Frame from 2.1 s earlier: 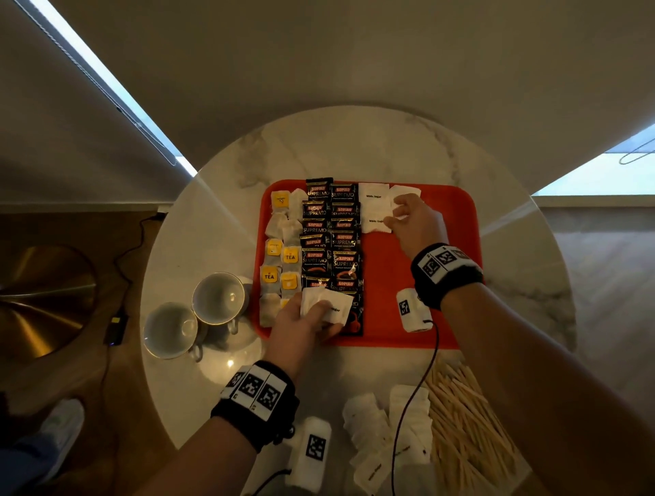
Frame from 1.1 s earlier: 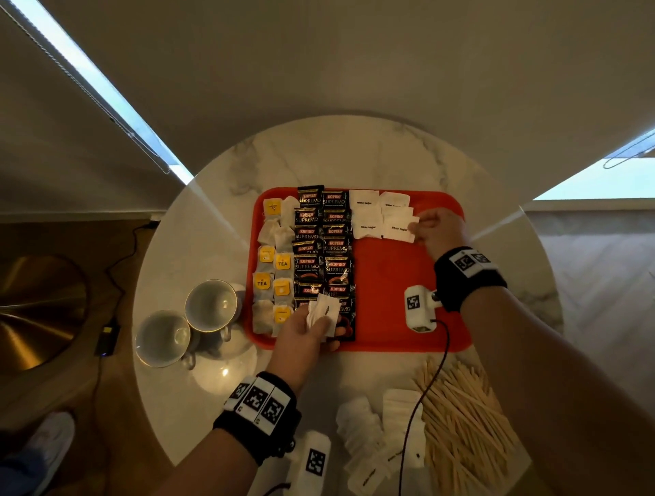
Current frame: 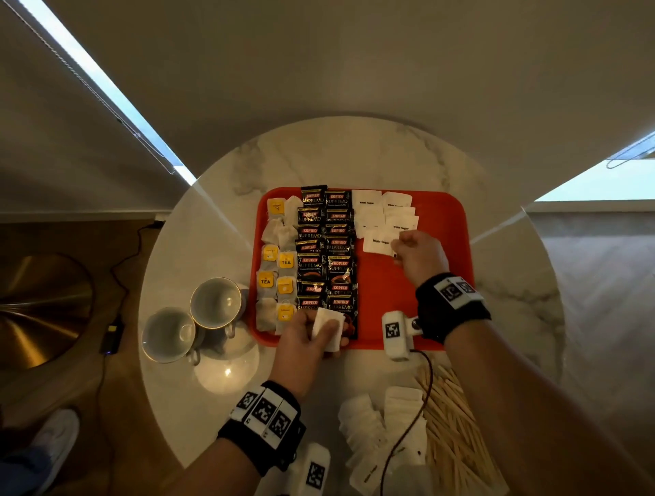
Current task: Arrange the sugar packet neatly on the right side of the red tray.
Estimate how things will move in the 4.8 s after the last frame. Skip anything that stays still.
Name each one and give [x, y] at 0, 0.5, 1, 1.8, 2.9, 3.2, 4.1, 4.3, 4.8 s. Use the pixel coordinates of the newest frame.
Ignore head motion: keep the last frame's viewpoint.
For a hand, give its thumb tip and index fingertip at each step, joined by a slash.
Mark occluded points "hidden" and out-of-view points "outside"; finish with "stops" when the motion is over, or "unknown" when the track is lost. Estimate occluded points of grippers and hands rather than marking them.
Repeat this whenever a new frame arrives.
first bunch of white sugar packets: [329, 328] [337, 323] [400, 268] [406, 245] stops
second bunch of white sugar packets: [402, 406] [402, 406] [402, 406] [401, 425] [370, 409] [360, 378] [324, 367] [323, 358] [338, 308]
left hand: [332, 321]/[328, 316] [330, 317]/[328, 312] [343, 311]/[346, 308] [365, 429]/[349, 396] [358, 358]/[371, 367] [357, 358]/[366, 350] [319, 352]/[325, 342] [318, 351]/[324, 335] [348, 310]/[346, 295]
right hand: [395, 239]/[396, 234] [371, 254]/[380, 256] [412, 268]/[411, 267] [406, 402]/[398, 382] [368, 372]/[360, 366] [360, 382]/[374, 359] [396, 253]/[393, 248] [386, 246]/[390, 237] [371, 307]/[370, 301]

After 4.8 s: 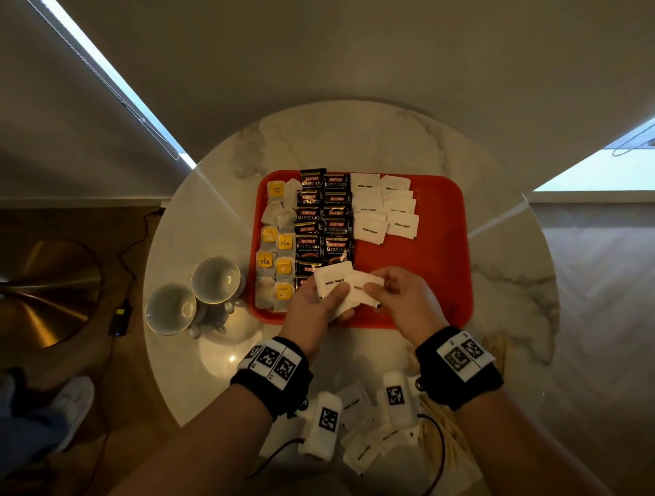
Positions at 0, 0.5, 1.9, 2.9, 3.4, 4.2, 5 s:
second bunch of white sugar packets: [334, 282] [319, 308] [333, 310] [320, 311] [330, 306] [320, 320] [390, 285]
white sugar packet: [365, 287] [404, 232] [405, 224] [405, 224] hidden hidden hidden
white sugar packet: hidden hidden hidden [415, 244] [408, 233] stops
left hand: [344, 285]/[343, 273] [327, 305]/[326, 294] [331, 313]/[326, 303] [316, 304]/[320, 299] [329, 304]/[330, 298] [314, 312]/[315, 313] [343, 305]/[346, 306]
right hand: [367, 283]/[366, 278] [419, 228]/[418, 219] [380, 238]/[384, 233] [426, 244]/[424, 245] [394, 255]/[401, 256] [386, 243]/[386, 238] [398, 281]/[396, 277]

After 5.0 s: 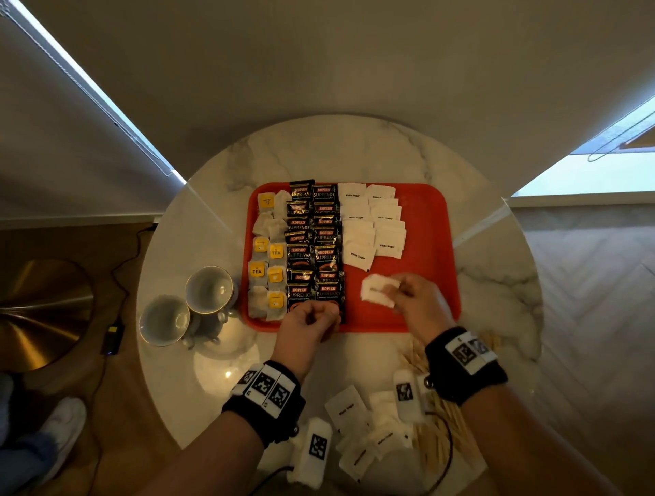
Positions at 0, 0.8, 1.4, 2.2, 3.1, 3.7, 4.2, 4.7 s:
second bunch of white sugar packets: [379, 290] [391, 251] [391, 251] [391, 251] [391, 251] [391, 251] [391, 251] hidden
third bunch of white sugar packets: hidden [376, 414] [380, 427] [375, 397] [361, 347] [320, 354] [326, 323] [314, 339]
white sugar packet: hidden hidden hidden hidden [401, 326] [359, 267] stops
white sugar packet: hidden hidden hidden hidden hidden hidden [353, 321] [393, 267]
left hand: [333, 311]/[336, 312] [345, 402]/[335, 382] [343, 414]/[340, 392] [352, 364]/[360, 358] [364, 341]/[357, 330] [319, 350]/[318, 340] [336, 324]/[332, 314] [312, 337]/[315, 326]
right hand: [385, 285]/[384, 282] [390, 395]/[385, 378] [389, 405]/[382, 393] [373, 377]/[372, 373] [414, 318]/[408, 314] [376, 263]/[376, 259] [350, 321]/[350, 314] [407, 259]/[402, 254]

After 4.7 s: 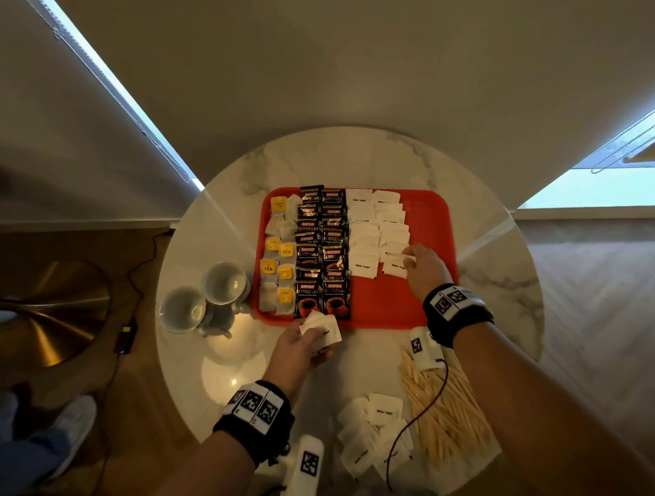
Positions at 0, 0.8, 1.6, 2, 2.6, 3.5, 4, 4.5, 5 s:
third bunch of white sugar packets: [321, 329] [332, 314] [337, 327] [387, 302] [398, 272] stops
fourth bunch of white sugar packets: [372, 435] [372, 435] [372, 435] [372, 435] [372, 435] [356, 390] [354, 355] [350, 342] [328, 346]
white sugar packet: hidden [355, 314] [367, 276] [367, 276] [367, 276] [367, 276] [367, 276] hidden hidden
white sugar packet: hidden hidden hidden hidden hidden hidden [364, 336] [384, 298] [368, 285]
left hand: [319, 328]/[322, 318] [338, 309]/[339, 310] [326, 321]/[327, 322] [345, 315]/[350, 320] [345, 387]/[340, 381] [335, 394]/[328, 388] [343, 339]/[350, 340] [358, 344]/[349, 329] [333, 343]/[326, 332]
right hand: [411, 258]/[405, 255] [363, 311]/[363, 315] [364, 292]/[368, 297] [401, 294]/[398, 293] [389, 345]/[389, 337] [382, 387]/[385, 382] [368, 348]/[370, 331] [398, 292]/[390, 283] [378, 273]/[374, 268]

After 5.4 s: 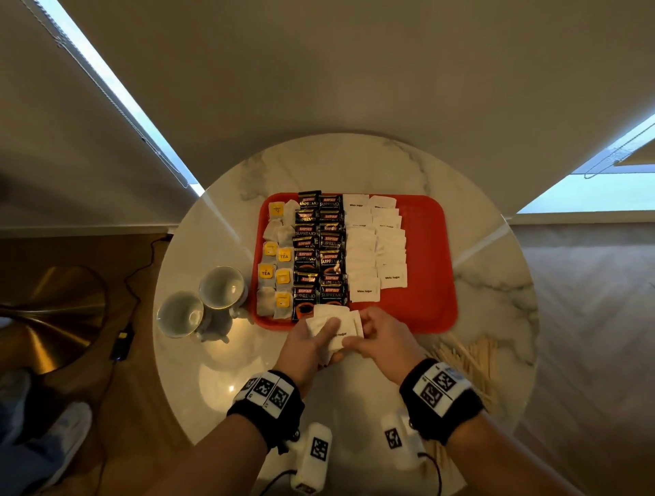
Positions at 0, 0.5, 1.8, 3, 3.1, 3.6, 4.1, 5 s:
fourth bunch of white sugar packets: [334, 326] [339, 327] [308, 348] [312, 341] [312, 344] [327, 329] [336, 328] [320, 331]
white sugar packet: hidden [363, 336] [396, 295] [382, 286] [382, 286] [382, 286] [382, 286] hidden
white sugar packet: hidden hidden hidden hidden hidden hidden [346, 334] [393, 292]
left hand: [336, 319]/[340, 316] [344, 320]/[348, 315] [304, 344]/[307, 335] [309, 331]/[314, 333] [309, 334]/[313, 334] [331, 329]/[333, 320] [336, 317]/[343, 316] [315, 333]/[322, 323]
right hand: [344, 339]/[351, 324] [359, 334]/[367, 320] [413, 289]/[414, 283] [383, 296]/[384, 291] [379, 295]/[381, 290] [346, 315]/[354, 319] [359, 333]/[362, 329] [405, 292]/[414, 291]

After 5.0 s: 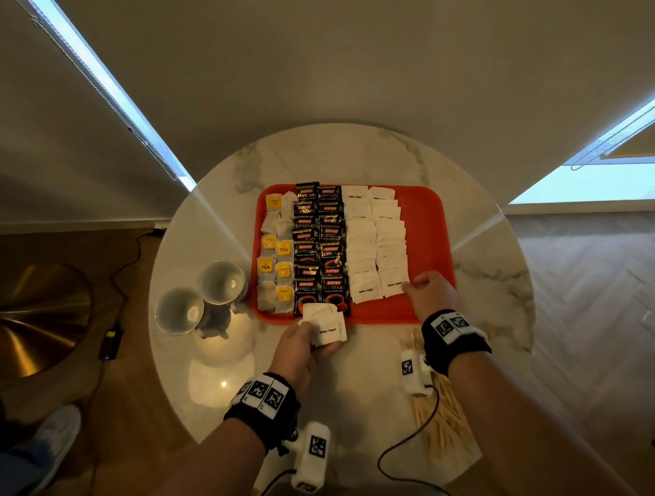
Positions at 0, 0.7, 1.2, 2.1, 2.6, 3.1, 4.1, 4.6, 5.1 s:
fourth bunch of white sugar packets: [323, 324] [321, 323] [336, 322] [381, 302] [396, 301] [393, 302] stops
left hand: [318, 327]/[325, 316] [323, 330]/[325, 322] [342, 325]/[342, 320] [369, 299]/[370, 294] [362, 298]/[374, 274] [358, 303]/[375, 276] [379, 292]/[374, 266] [391, 273]/[379, 235] [392, 264]/[378, 225]
right hand: [405, 283]/[414, 282] [389, 295]/[386, 292] [348, 322]/[353, 318] [387, 300]/[390, 298] [393, 303]/[412, 284] [393, 301]/[410, 293] [401, 265]/[407, 264] [401, 237]/[404, 238] [402, 217]/[401, 214]

